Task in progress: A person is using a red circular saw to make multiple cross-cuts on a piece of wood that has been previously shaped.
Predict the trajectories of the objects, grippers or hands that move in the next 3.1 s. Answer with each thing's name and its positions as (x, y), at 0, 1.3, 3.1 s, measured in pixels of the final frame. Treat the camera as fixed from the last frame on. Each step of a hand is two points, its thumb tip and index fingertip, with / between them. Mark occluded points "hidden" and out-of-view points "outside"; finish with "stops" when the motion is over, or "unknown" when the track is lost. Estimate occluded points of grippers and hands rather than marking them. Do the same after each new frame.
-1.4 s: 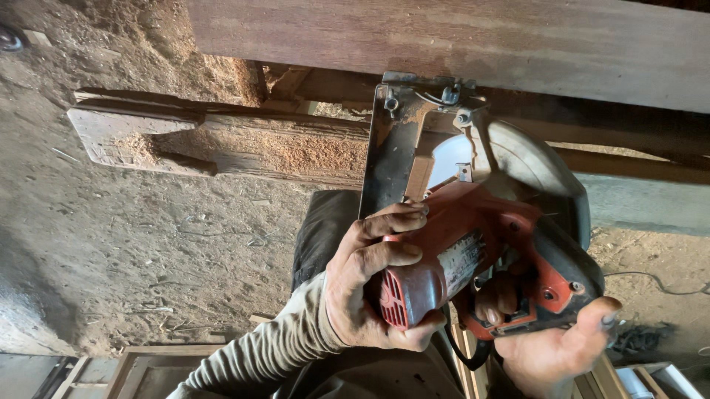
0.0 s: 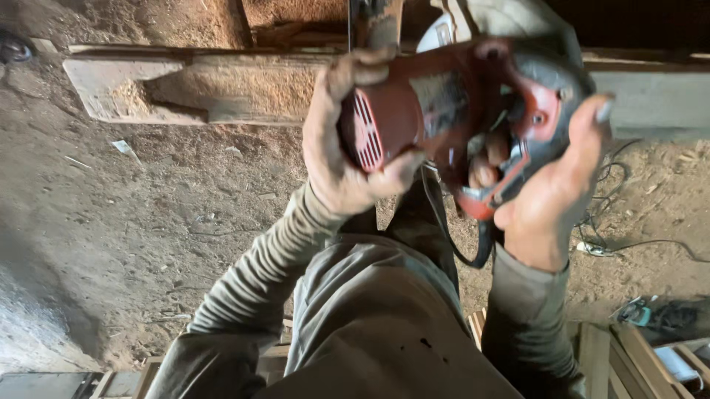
red circular saw: (466, 100) (449, 143) (669, 272)
left hand: (413, 165)/(366, 70) (409, 140)/(364, 94) (617, 309)/(661, 244)
right hand: (608, 113)/(532, 72) (576, 131)/(509, 150) outside/(651, 278)

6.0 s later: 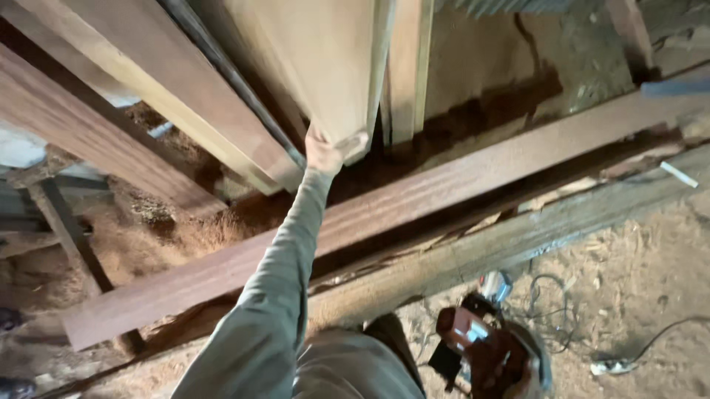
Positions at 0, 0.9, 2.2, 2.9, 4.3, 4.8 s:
red circular saw: (488, 344) (527, 378) outside outside outside outside
pale wooden plank with knots: (316, 50) (297, 318) (378, 294) (288, 349) (278, 343) (279, 343)
left hand: (368, 138)/(343, 116) (230, 387)/(247, 329) (259, 375)/(221, 344) outside/(177, 373) outside/(191, 366) outside/(191, 367)
right hand: (531, 357)/(505, 335) (562, 378)/(534, 365) outside/(490, 388) outside outside outside

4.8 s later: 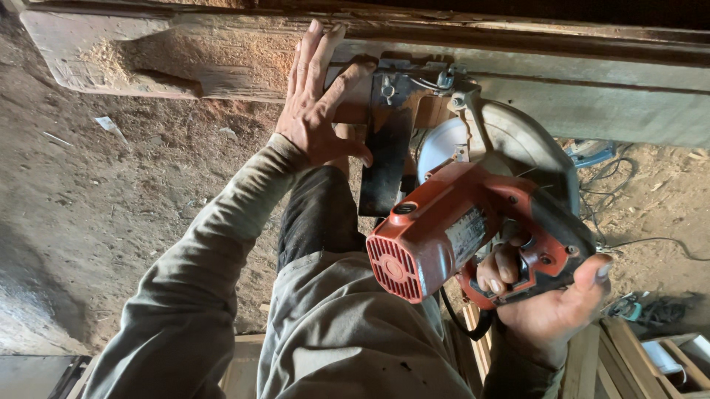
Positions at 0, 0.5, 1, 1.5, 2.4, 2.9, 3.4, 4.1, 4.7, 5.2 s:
red circular saw: (472, 208) (472, 206) (472, 203) (473, 202) (472, 197) (473, 193) (474, 187) (478, 180) (480, 175) (481, 170)
pale wooden plank with knots: (588, 98) (582, 95) (587, 93) (587, 92) (597, 87) (607, 90) (611, 87) (618, 86) stops
left hand: (382, 175)/(369, 72) (381, 171)/(368, 71) (377, 169)/(363, 70) (379, 168)/(360, 68) (376, 160)/(360, 70) (374, 155)/(360, 73) (371, 152)/(362, 74) (373, 143)/(363, 74) (372, 136)/(363, 74) (375, 129)/(361, 76)
right hand: (606, 266)/(514, 211) (608, 270)/(524, 258) (607, 266)/(510, 244) (607, 266)/(514, 221) (612, 258)/(516, 211) (612, 253)/(518, 211) (618, 247)/(524, 212) (626, 243)/(537, 234) (632, 236)/(535, 216) (638, 231)/(535, 192)

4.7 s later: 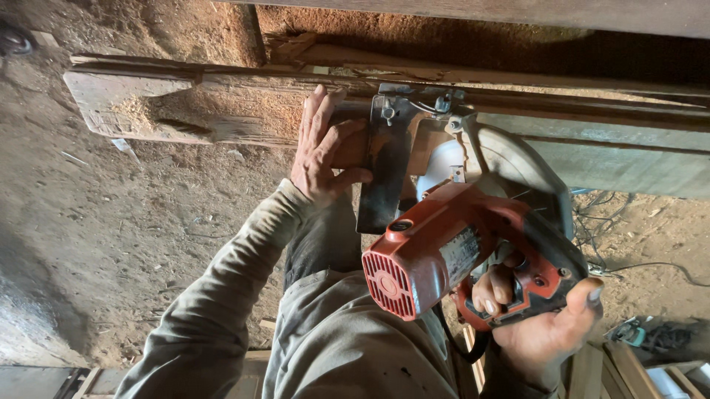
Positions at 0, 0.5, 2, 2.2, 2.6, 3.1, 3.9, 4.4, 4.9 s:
red circular saw: (466, 226) (466, 222) (474, 203) (475, 198) (480, 180) (490, 189) (467, 223) (465, 216) (467, 312)
pale wooden plank with knots: (588, 149) (588, 149) (610, 144) (613, 148) (624, 154) (663, 187) (654, 252) stops
small wood offcut: hidden hidden hidden hidden hidden (350, 134) (346, 130) (343, 134) (361, 119)
left hand: (371, 183)/(363, 128) (373, 176)/(362, 129) (374, 158)/(361, 133) (373, 151)/(361, 133) (377, 145)/(363, 130) (377, 133)/(357, 125) (369, 129)/(358, 131) (364, 134)/(361, 125) (363, 114)/(368, 113)
right hand: (596, 292)/(514, 267) (601, 287)/(514, 244) (620, 273)/(522, 233) (624, 264)/(527, 231) (643, 246)/(535, 192) (652, 258)/(539, 201) (628, 251)/(548, 235) (604, 234)/(538, 234) (523, 343)/(500, 320)

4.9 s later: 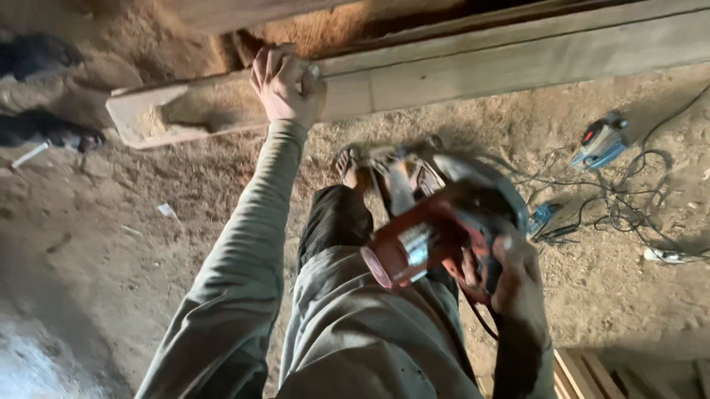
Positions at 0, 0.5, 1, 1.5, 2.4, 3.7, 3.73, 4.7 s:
red circular saw: (446, 227) (649, 236) (678, 214) (659, 207) (655, 200) (389, 164) (385, 164) (342, 133)
pale wooden plank with knots: (544, 58) (618, 49) outside outside (595, 52) (520, 75) stops
left hand: (309, 74)/(313, 71) (566, 91)/(605, 12) outside outside (529, 110)/(518, 84) (281, 228)/(276, 134) (286, 265)/(268, 146) (325, 183)/(294, 152)
right hand: (505, 237)/(483, 230) (685, 240)/(650, 222) outside/(704, 196) (709, 192)/(668, 193) (699, 192)/(676, 190) (487, 189)/(427, 187) (484, 186)/(419, 195) (425, 145)/(387, 142)

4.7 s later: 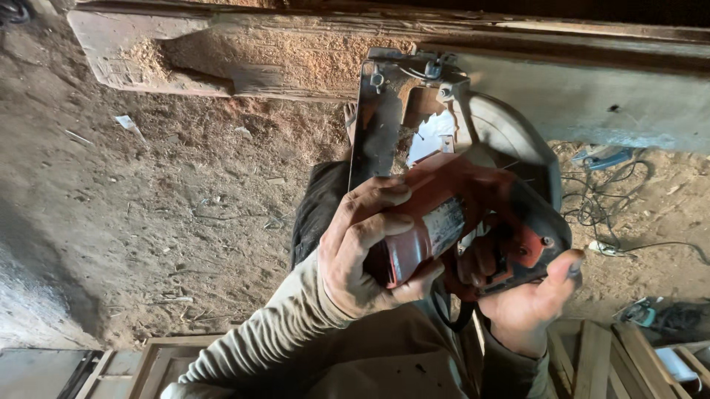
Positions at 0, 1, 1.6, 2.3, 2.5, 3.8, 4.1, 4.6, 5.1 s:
red circular saw: (457, 194) (451, 188) (455, 182) (454, 180) (456, 177) (456, 183) (457, 179) (461, 178) (462, 173)
left hand: (437, 276)/(405, 228) (441, 272)/(408, 222) (441, 268)/(406, 220) (443, 266)/(406, 214) (441, 264)/(404, 213) (441, 265)/(411, 218) (439, 265)/(405, 215) (443, 270)/(411, 218) (445, 265)/(412, 215)
right hand: (578, 259)/(490, 195) (573, 246)/(475, 178) (579, 244)/(481, 176) (582, 242)/(481, 172) (580, 237)/(475, 173) (579, 247)/(493, 203) (572, 246)/(492, 198) (581, 245)/(494, 199) (591, 245)/(498, 186)

